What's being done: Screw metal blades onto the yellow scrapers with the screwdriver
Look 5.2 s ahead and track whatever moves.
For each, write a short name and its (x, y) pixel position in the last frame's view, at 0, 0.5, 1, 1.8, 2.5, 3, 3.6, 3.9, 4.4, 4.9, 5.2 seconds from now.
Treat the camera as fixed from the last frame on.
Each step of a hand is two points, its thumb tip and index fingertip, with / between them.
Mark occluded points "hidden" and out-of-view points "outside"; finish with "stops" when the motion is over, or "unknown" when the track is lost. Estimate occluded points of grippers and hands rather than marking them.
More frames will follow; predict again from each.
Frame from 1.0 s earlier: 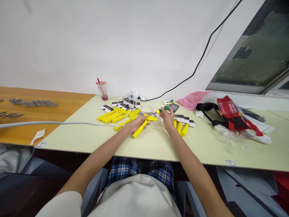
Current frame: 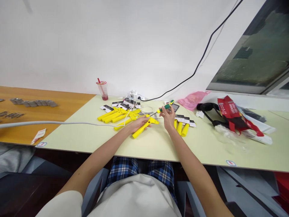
green and yellow screwdriver: (163, 109) (163, 109) (163, 109) (163, 109) (163, 109) (162, 109) (163, 109) (161, 109) (159, 110) stops
right hand: (162, 106)/(165, 103) (163, 106)/(166, 103) (163, 106)/(166, 103) (163, 106)/(166, 103) (162, 106)/(166, 103) (162, 106)/(166, 102) (162, 106)/(167, 101) (160, 107)/(164, 101) (157, 110)/(160, 102) (154, 112)/(157, 103) (154, 111)/(158, 101)

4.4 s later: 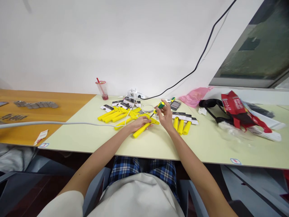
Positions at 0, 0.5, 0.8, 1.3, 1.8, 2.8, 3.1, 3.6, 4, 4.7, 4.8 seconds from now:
yellow plastic scraper: (144, 128) (143, 128) (143, 128) (143, 128) (144, 128) (135, 121) (131, 117) (132, 118) (132, 119) stops
green and yellow screwdriver: (158, 108) (157, 108) (157, 108) (157, 108) (158, 109) (136, 99) (142, 97) (149, 106) (146, 107) (153, 104) (155, 104)
left hand: (152, 121)/(149, 120) (153, 121)/(149, 119) (153, 121)/(148, 120) (153, 120)/(148, 119) (152, 120)/(147, 118) (141, 111)/(135, 111) (135, 107)/(130, 108) (137, 108)/(132, 109) stops
right hand: (156, 108)/(160, 100) (154, 110)/(157, 101) (154, 109)/(157, 99) (154, 110)/(160, 101) (153, 111)/(158, 100) (134, 102)/(132, 94) (138, 99)/(141, 89) (146, 106)/(150, 99) (144, 108)/(146, 101) (151, 104)/(156, 97) (153, 103)/(158, 96)

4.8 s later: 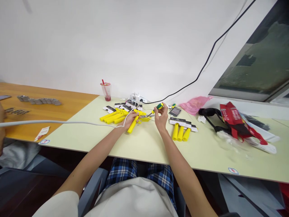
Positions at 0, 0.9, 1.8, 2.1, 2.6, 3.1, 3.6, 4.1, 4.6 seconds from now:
left hand: (140, 113)/(136, 113) (143, 117)/(140, 116) stops

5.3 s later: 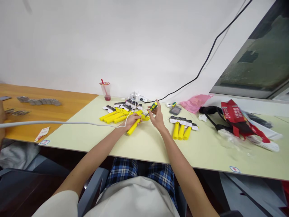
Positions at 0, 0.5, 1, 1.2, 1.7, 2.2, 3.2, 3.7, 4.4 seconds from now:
yellow plastic scraper: (135, 125) (135, 125) (136, 125) (136, 126) (136, 126) (137, 125) (139, 122) (139, 123) (141, 125)
green and yellow screwdriver: (153, 108) (155, 109) (155, 109) (155, 109) (153, 109) (150, 101) (159, 101) (160, 115) (158, 103)
metal scraper blade: hidden hidden hidden hidden hidden (158, 118) (158, 118) (159, 120) (153, 103)
left hand: (143, 116)/(138, 115) (143, 116)/(139, 115) (143, 116)/(138, 115) (144, 117)/(139, 115) (145, 118)/(140, 116) (143, 115)/(138, 115) (144, 113)/(139, 114) (145, 115)/(141, 116) (148, 117)/(147, 119)
right hand: (149, 110)/(157, 98) (149, 108)/(161, 98) (150, 109)/(160, 98) (151, 108)/(160, 98) (149, 109)/(154, 99) (145, 104)/(147, 96) (154, 101)/(156, 102) (156, 120)/(159, 117) (152, 104)/(152, 105)

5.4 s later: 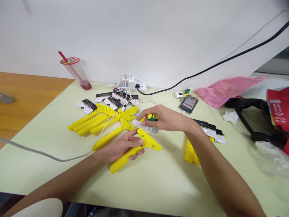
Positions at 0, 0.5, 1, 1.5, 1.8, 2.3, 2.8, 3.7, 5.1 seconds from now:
yellow plastic scraper: (131, 153) (131, 152) (131, 152) (131, 152) (131, 151) (131, 148) (131, 148) (127, 145) (132, 150)
green and yellow screwdriver: (152, 118) (152, 118) (153, 117) (153, 118) (153, 120) (154, 120) (155, 120) (161, 119) (174, 107)
metal scraper blade: (145, 127) (146, 127) (145, 126) (146, 128) (147, 130) (149, 130) (149, 130) (139, 122) (148, 131)
left hand: (144, 141)/(146, 136) (144, 141)/(146, 136) (145, 141)/(147, 135) (144, 142)/(149, 134) (143, 140)/(146, 134) (142, 136)/(144, 132) (141, 135)/(142, 132) (135, 129)/(135, 127) (145, 136)/(144, 133)
right hand: (141, 123)/(137, 123) (142, 124)/(137, 123) (141, 123)/(137, 122) (143, 125)/(138, 124) (144, 127)/(142, 128) (147, 128)/(147, 129) (146, 128)/(149, 131) (150, 131)/(146, 128) (164, 81)/(161, 104)

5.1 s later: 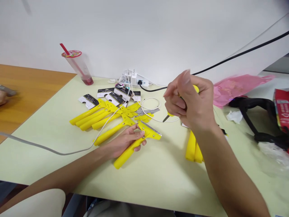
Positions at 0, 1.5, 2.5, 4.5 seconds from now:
green and yellow screwdriver: (182, 102) (138, 109) (146, 113) (136, 134)
right hand: (173, 73)/(167, 99) (136, 116)/(128, 106) (137, 118)/(135, 112) (128, 131)/(121, 132)

